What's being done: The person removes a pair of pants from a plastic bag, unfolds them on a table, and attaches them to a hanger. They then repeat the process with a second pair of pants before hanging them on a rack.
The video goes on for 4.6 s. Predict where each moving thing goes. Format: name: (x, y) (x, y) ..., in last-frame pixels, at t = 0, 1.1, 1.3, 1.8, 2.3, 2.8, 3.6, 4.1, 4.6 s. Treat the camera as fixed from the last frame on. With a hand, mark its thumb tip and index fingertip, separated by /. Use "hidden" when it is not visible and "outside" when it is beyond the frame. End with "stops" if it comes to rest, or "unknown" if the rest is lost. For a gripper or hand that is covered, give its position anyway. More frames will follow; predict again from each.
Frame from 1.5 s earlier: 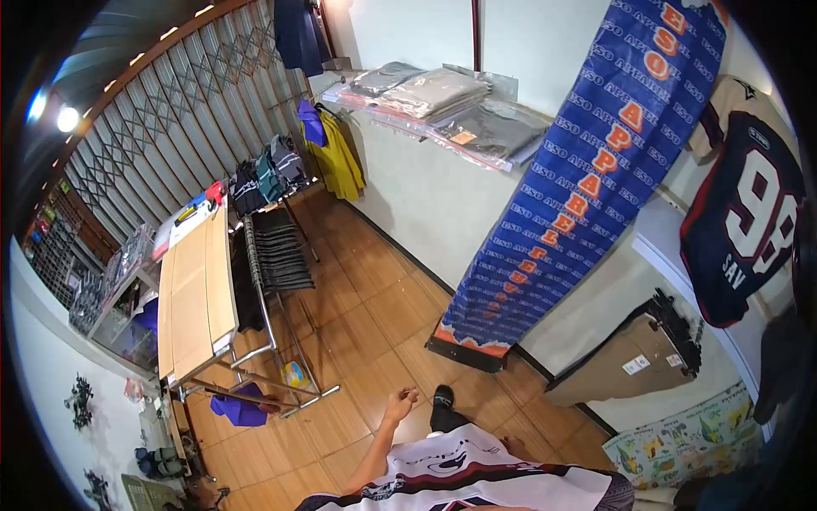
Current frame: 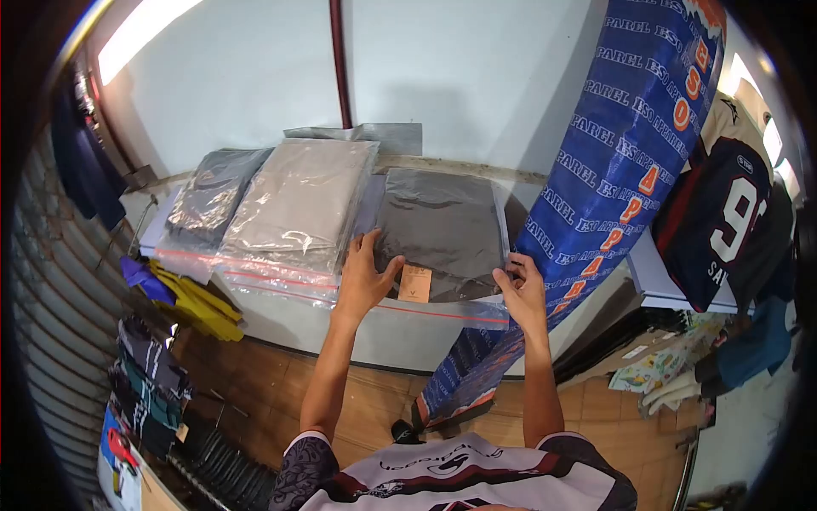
dark gray-brown pants with paper tag: (438, 233) (456, 351) (473, 400) outside outside hidden outside outside outside
clear plastic bag with red seal strip: (437, 243) (453, 356) (469, 402) outside outside outside outside outside outside
left hand: (400, 258)/(376, 232) (407, 376)/(400, 367) (435, 431)/(426, 420) outside outside unknown
right hand: (496, 271)/(510, 257) (512, 376)/(513, 340) (530, 411)/(523, 379) (505, 497)/(488, 478) outside outside outside outside outside

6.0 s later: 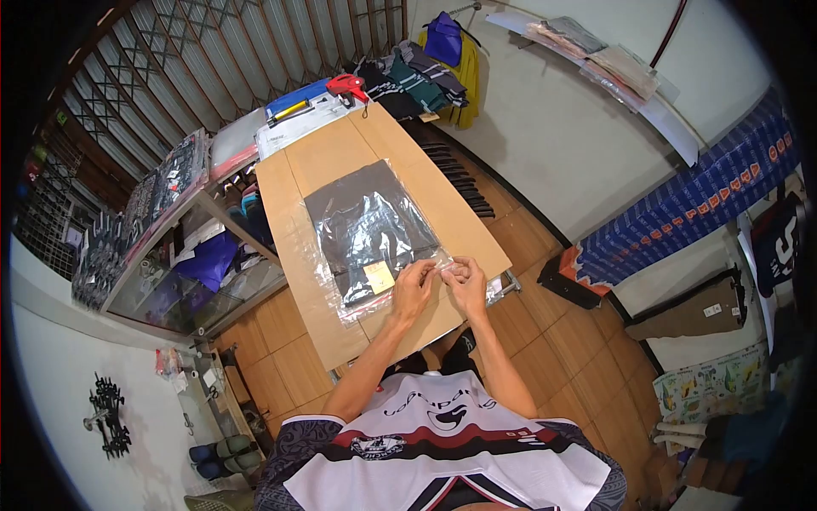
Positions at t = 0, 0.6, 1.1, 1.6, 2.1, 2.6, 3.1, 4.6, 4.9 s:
left hand: (435, 271)/(432, 264) (439, 273)/(436, 268) (435, 268)/(434, 266) (428, 278)/(427, 270) (411, 290)/(408, 276) (394, 285)/(389, 276) (367, 286)/(361, 279) (342, 231)/(319, 214) (336, 206)/(311, 196)
right hand: (445, 272)/(454, 260) (448, 267)/(448, 268) (447, 269)/(447, 272) (440, 274)/(444, 276) (425, 280)/(433, 282) (425, 286)/(429, 289) (421, 293)/(426, 294) (402, 290)/(400, 277) (402, 281)/(400, 274)

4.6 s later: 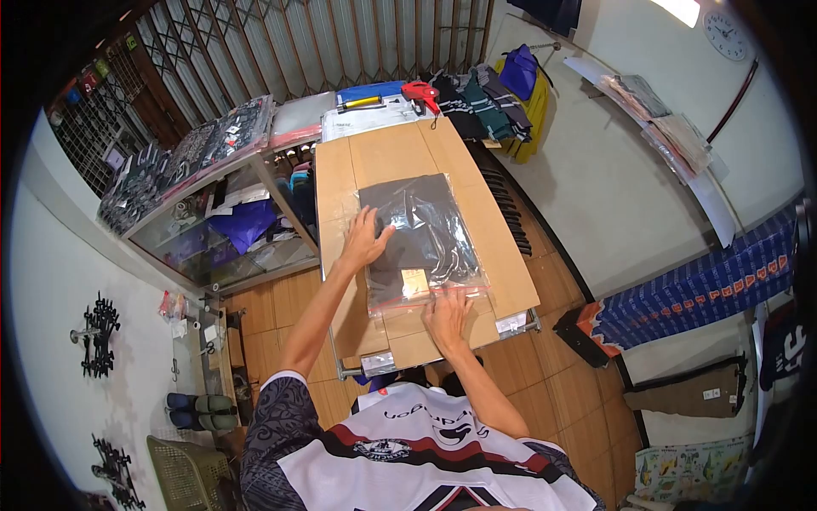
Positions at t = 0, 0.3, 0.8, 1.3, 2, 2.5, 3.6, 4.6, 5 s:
dark gray-brown pants with paper tag: (416, 235) (419, 233) (416, 233) (417, 238) (420, 276) (421, 275) (422, 275) (428, 280) (428, 280)
clear plastic bag with red seal strip: (416, 243) (419, 240) (418, 241) (420, 244) (420, 250) (419, 249) (397, 161) (211, 348) (180, 352)
left hand: (391, 229)/(372, 208) (389, 205)/(367, 188) (391, 204)/(365, 188) (394, 207)/(366, 190) (392, 210)/(367, 192) (362, 196)/(342, 190) (354, 55)/(355, 60) (126, 344)/(132, 343) (130, 333)/(134, 331)
right hand: (434, 301)/(435, 288) (435, 292)/(435, 285) (430, 289)/(433, 281) (428, 296)/(430, 290) (436, 348)/(436, 344) (431, 320)/(436, 307) (423, 317)/(440, 288) (258, 305)/(257, 300) (224, 293)/(225, 299)

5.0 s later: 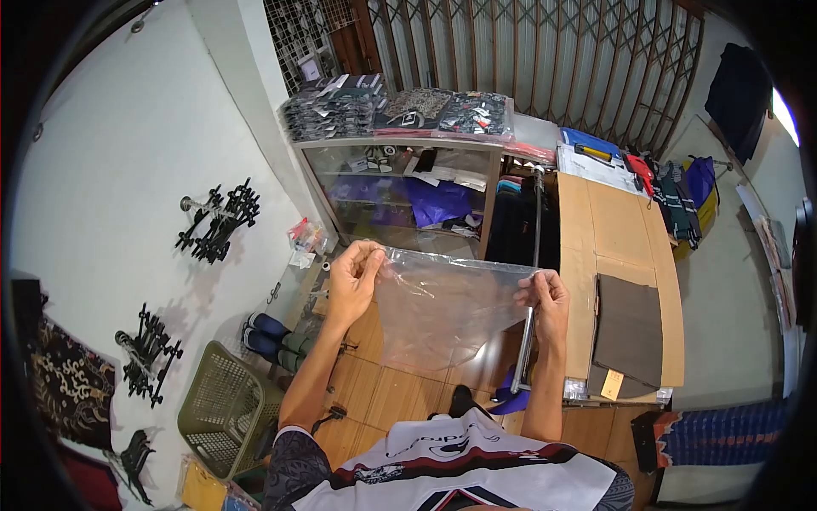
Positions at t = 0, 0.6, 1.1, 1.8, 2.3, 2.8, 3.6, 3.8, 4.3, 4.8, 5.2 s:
clear plastic bag with red seal strip: (449, 307) (476, 253) (517, 206) (546, 164) (533, 143) (521, 155) (524, 147) (525, 148) (522, 157) (522, 156) (525, 151)
left hand: (380, 251)/(384, 252) (423, 174)/(425, 177) (476, 125)/(477, 130) (524, 84)/(526, 90) (523, 85)/(523, 90) (514, 102)/(513, 105) (524, 137)/(524, 135) (524, 138)/(524, 133) (508, 122)/(505, 121) (508, 116)/(504, 116) (525, 126)/(522, 127)
right hand: (540, 274)/(532, 279) (548, 195)/(540, 201) (573, 161)/(568, 166) (593, 113)/(591, 116) (574, 89)/(584, 89) (520, 139)/(536, 132) (534, 137)/(547, 135) (534, 140)/(545, 134) (516, 130)/(523, 124) (510, 144)/(505, 138) (529, 137)/(535, 131)

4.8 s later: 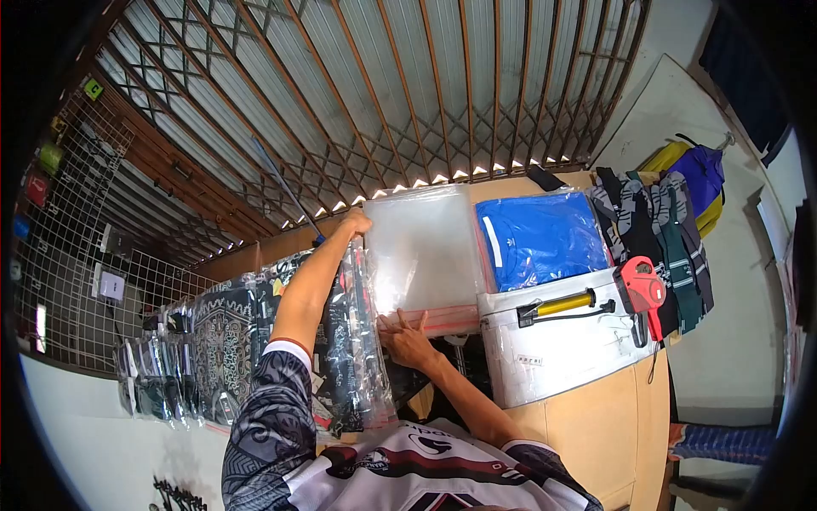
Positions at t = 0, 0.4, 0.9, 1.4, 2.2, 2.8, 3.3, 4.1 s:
clear plastic bag with red seal strip: (423, 261) (424, 262) (422, 262) (422, 264) (418, 265) (427, 283) stops
left hand: (371, 224)/(365, 225) (407, 272)/(402, 266) (425, 233)/(421, 214) (399, 212)/(388, 197) (402, 366)/(409, 338) outside/(370, 506) outside outside
right hand: (389, 346)/(377, 331) (419, 319)/(428, 295) (407, 332)/(432, 300) (405, 339)/(435, 306) (411, 366)/(440, 341) (428, 486)/(436, 482) outside outside

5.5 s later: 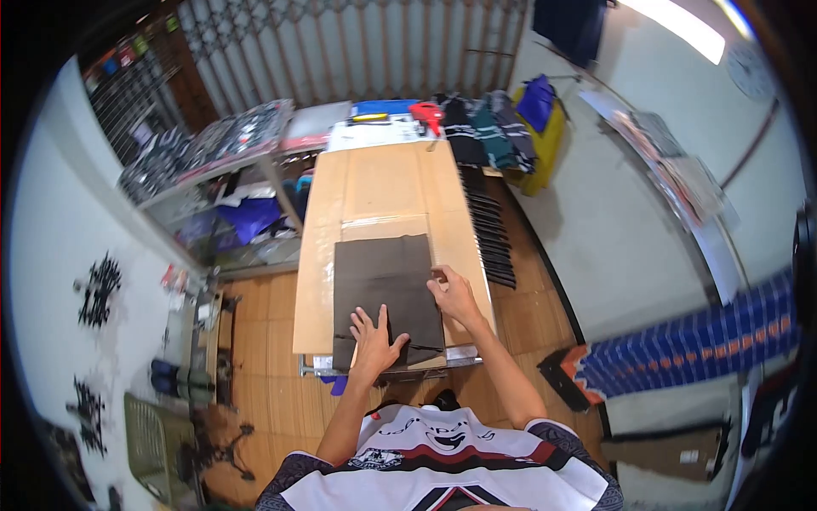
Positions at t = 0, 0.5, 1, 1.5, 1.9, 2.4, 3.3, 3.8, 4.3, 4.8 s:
dark gray-brown pants with paper tag: (386, 300) (383, 296) (391, 266) (398, 258) (393, 235) (382, 226) (390, 269) (396, 269) (395, 266) (394, 289)
left hand: (406, 337)/(380, 307) (396, 325)/(358, 309) (385, 263)/(365, 241) (365, 227)/(361, 220) (365, 217)/(362, 213) (361, 257)/(359, 250) (387, 221)/(377, 200) (387, 207)/(378, 198) (389, 205)/(385, 200) (383, 372)/(393, 368)
right hand: (431, 284)/(434, 270) (403, 276)/(406, 256) (392, 303)/(416, 273) (381, 300)/(405, 271) (377, 273)/(401, 248) (400, 279)/(433, 258) (375, 331)/(402, 303) (376, 330)/(402, 302) (378, 333)/(401, 306) (478, 381)/(446, 371)

